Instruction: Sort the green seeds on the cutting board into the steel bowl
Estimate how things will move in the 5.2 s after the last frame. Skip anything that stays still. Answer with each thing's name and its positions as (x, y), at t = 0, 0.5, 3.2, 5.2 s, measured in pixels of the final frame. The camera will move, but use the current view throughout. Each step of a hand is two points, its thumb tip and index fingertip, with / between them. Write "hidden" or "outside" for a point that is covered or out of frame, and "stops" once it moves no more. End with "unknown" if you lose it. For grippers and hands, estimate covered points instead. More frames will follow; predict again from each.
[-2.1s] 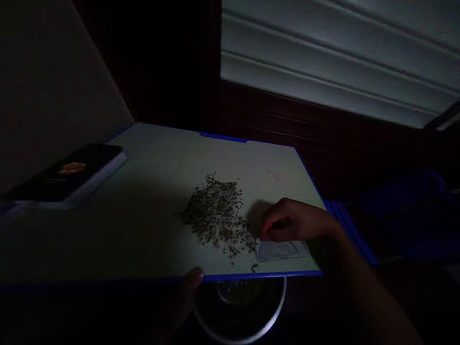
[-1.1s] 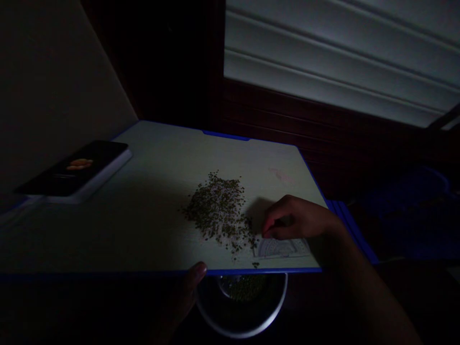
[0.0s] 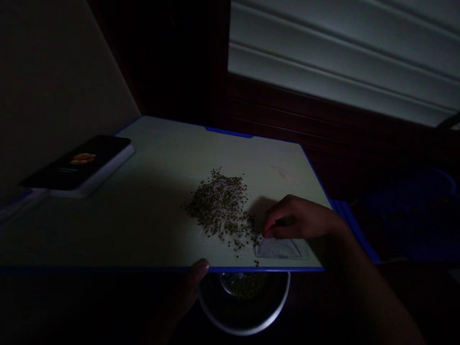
clear plastic protractor: (282, 247) (282, 254) (275, 197) (281, 227)
left hand: (209, 257)/(203, 260) (206, 256)/(208, 261) (208, 257)/(210, 268) (210, 257)/(206, 269)
right hand: (269, 240)/(263, 241) (270, 247)/(263, 248) (279, 193)/(266, 192) (278, 220)/(271, 220)

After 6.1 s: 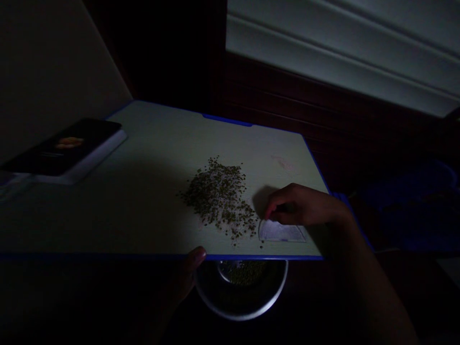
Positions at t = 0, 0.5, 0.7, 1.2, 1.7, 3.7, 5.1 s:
clear plastic protractor: (282, 230) (281, 236) (282, 243) (280, 231) (277, 243) (274, 231) (275, 239)
right hand: (274, 221)/(267, 222) (273, 227)/(264, 230) (274, 231)/(265, 234) (272, 222)/(265, 223) (272, 231)/(264, 234) (266, 223)/(258, 226) (268, 230)/(259, 233)

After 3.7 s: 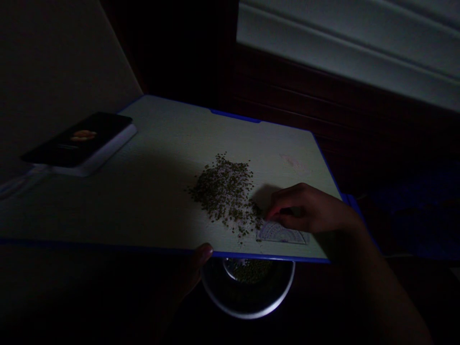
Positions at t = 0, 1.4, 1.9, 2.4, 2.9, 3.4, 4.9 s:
clear plastic protractor: (283, 232) (285, 240) (282, 244) (283, 232) (278, 244) (278, 205) (288, 229)
left hand: (209, 243)/(213, 249) (210, 245)/(211, 254) (213, 246)/(208, 259) (211, 243)/(212, 254) (212, 244)/(212, 254) (213, 240)/(213, 245) (212, 240)/(216, 245)
right hand: (275, 223)/(267, 225) (277, 230)/(268, 233) (276, 234)/(266, 239) (276, 222)/(266, 225) (273, 234)/(264, 236) (279, 195)/(269, 196) (278, 223)/(269, 222)

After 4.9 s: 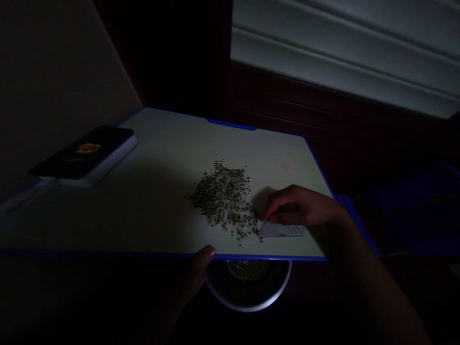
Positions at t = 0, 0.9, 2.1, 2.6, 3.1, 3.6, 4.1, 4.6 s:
clear plastic protractor: (282, 228) (281, 247) (281, 243) (273, 247) (276, 246) (275, 245) (282, 230) (278, 230)
left hand: (211, 243)/(215, 247) (211, 244)/(221, 247) (213, 245)/(219, 252) (212, 248)/(210, 263) (212, 247)/(211, 261) (211, 249)/(214, 257) (212, 248)/(213, 261) (211, 247)/(214, 261)
right hand: (272, 223)/(264, 222) (278, 239)/(270, 239) (272, 234)/(266, 234) (266, 238)/(260, 238) (268, 238)/(261, 240) (266, 237)/(260, 237) (273, 217)/(268, 219) (267, 221)/(263, 222)

